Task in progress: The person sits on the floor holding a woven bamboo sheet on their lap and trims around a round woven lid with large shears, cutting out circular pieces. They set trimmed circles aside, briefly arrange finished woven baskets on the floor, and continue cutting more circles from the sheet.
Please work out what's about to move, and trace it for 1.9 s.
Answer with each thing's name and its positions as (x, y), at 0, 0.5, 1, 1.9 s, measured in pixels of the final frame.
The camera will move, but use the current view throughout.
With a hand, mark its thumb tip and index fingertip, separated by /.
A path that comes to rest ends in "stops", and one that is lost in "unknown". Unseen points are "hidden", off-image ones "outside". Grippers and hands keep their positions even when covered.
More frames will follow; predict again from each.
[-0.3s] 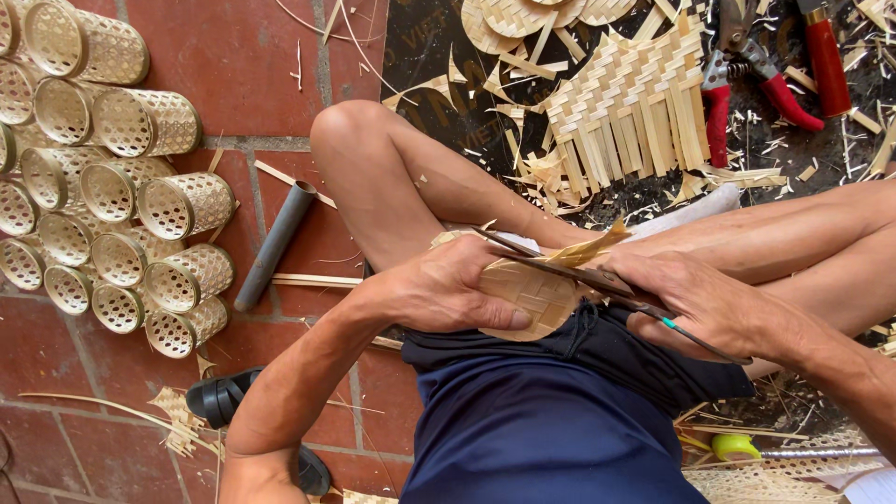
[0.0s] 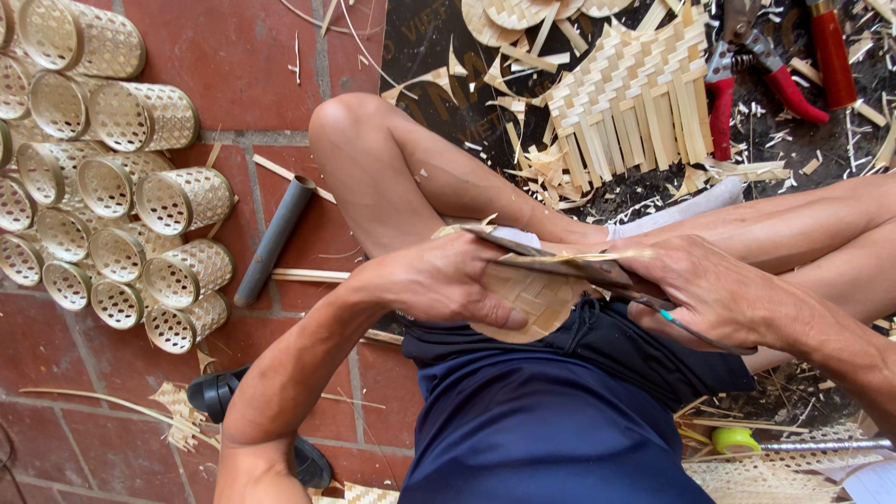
round woven bamboo lid: (524, 294) (523, 275) (516, 211) (511, 216)
large dark metal shears: (610, 279) (597, 194) (690, 216) (581, 238)
left hand: (525, 332)/(565, 277) (520, 301)/(532, 267) (529, 230)/(532, 199) (527, 223)/(526, 196)
right hand: (636, 318)/(594, 263) (566, 272)/(559, 235) (549, 247)/(553, 238) (563, 294)/(562, 273)

